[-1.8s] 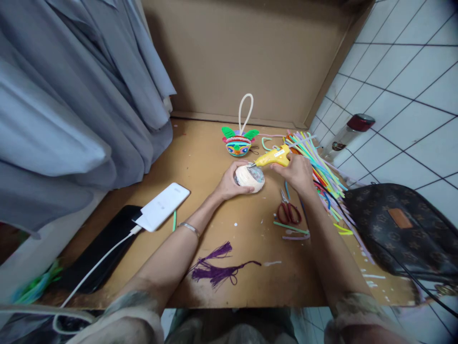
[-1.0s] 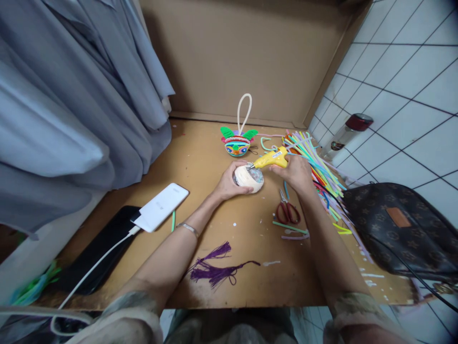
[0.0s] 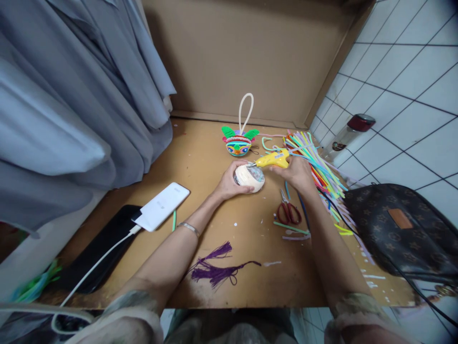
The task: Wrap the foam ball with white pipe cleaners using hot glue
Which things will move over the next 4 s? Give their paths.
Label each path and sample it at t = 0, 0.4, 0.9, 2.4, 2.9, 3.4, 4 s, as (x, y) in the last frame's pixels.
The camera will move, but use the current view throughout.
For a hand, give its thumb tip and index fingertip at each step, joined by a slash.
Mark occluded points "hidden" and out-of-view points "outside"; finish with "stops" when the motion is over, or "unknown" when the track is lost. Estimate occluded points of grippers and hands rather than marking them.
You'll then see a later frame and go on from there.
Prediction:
right hand: (270, 168)/(281, 171) (271, 169)/(282, 172) (271, 170)/(281, 172) (273, 166)/(277, 167) (270, 168)/(276, 171) (270, 169)/(273, 169) (270, 171)/(271, 170)

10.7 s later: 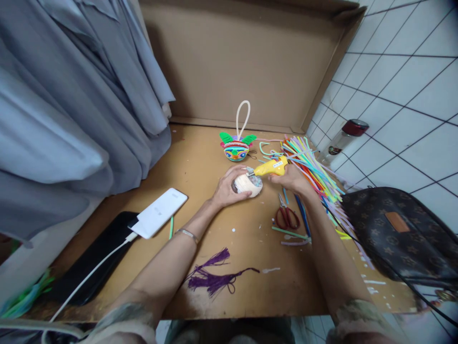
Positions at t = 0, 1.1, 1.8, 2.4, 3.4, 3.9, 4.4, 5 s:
yellow hot glue gun: (272, 166) (272, 166) (274, 166) (272, 167) (279, 167) (277, 181) (286, 182) (286, 182)
right hand: (267, 177)/(270, 175) (267, 176)/(272, 175) (270, 175)/(274, 175) (269, 177)/(270, 174) (276, 174)/(283, 176) (275, 172)/(278, 173) (255, 174)/(246, 173) (252, 175)/(246, 178)

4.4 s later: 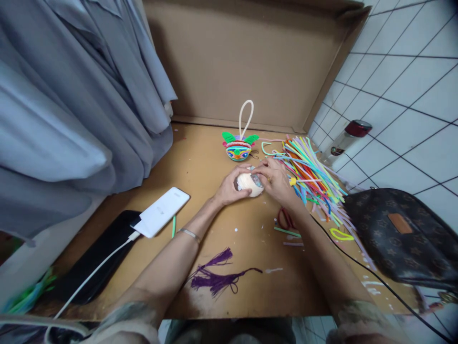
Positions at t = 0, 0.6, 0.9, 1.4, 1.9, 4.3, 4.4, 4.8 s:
ball partly wrapped in white pipe cleaners: (249, 183) (249, 182) (249, 183) (250, 182) (249, 182) (242, 174) stops
left hand: (252, 192)/(251, 174) (252, 193)/(252, 174) (251, 192)/(252, 173) (253, 191)/(251, 172) (258, 198)/(253, 172) (248, 184)/(236, 163) (248, 185)/(236, 163) (250, 188)/(240, 166)
right hand: (258, 174)/(248, 173) (255, 175)/(249, 178) (255, 176)/(249, 179) (256, 176)/(251, 179) (256, 176)/(248, 176) (303, 190)/(301, 185) (317, 191)/(316, 186) (340, 197)/(341, 195)

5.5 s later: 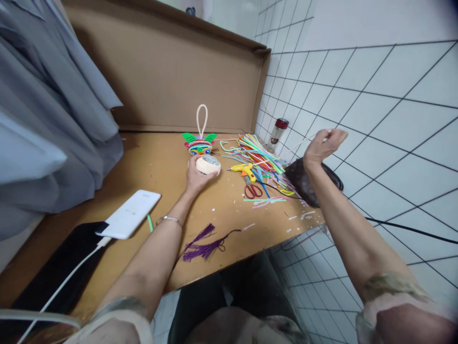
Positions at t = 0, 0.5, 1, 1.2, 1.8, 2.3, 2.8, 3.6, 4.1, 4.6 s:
ball partly wrapped in white pipe cleaners: (208, 165) (195, 164) (199, 163) (203, 164) (230, 173) (210, 165) (210, 167) (210, 170) (224, 176) (228, 179)
yellow hot glue gun: (243, 169) (243, 169) (240, 167) (241, 169) (255, 159) (252, 163) (250, 162) (253, 168) stops
left hand: (215, 173)/(201, 157) (204, 166)/(185, 159) (207, 167)/(190, 157) (211, 168)/(195, 158) (234, 180)/(221, 164) (218, 172)/(201, 159) (217, 174)/(200, 160) (219, 179)/(203, 163) (229, 188)/(224, 169) (232, 192)/(229, 173)
right hand: (330, 134)/(319, 134) (227, 170)/(224, 170) (238, 173)/(242, 167) (244, 175)/(249, 167) (257, 169)/(263, 159) (256, 171)/(259, 164) (254, 171)/(256, 164) (222, 185)/(226, 182) (238, 172)/(233, 164) (233, 168)/(230, 159)

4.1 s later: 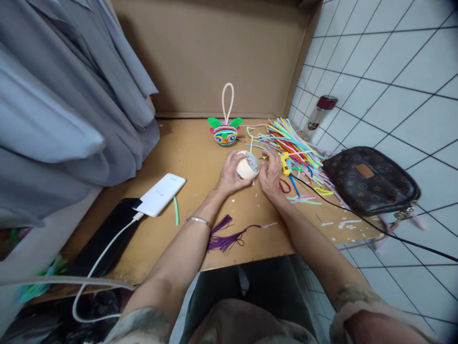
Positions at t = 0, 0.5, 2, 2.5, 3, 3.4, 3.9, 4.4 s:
ball partly wrapped in white pipe cleaners: (247, 166) (251, 170) (247, 169) (247, 168) (248, 166) (248, 169) (248, 170) (240, 159)
left hand: (251, 180)/(247, 158) (255, 184)/(253, 163) (253, 179)/(248, 156) (254, 179)/(250, 155) (251, 178)/(248, 155) (253, 180)/(251, 157) (256, 180)/(252, 157) (245, 166)/(234, 148)
right hand: (263, 162)/(258, 153) (258, 158)/(255, 147) (254, 166)/(248, 155) (250, 169)/(243, 158) (260, 160)/(255, 157) (255, 164)/(247, 153) (253, 165)/(247, 154) (264, 158)/(266, 153)

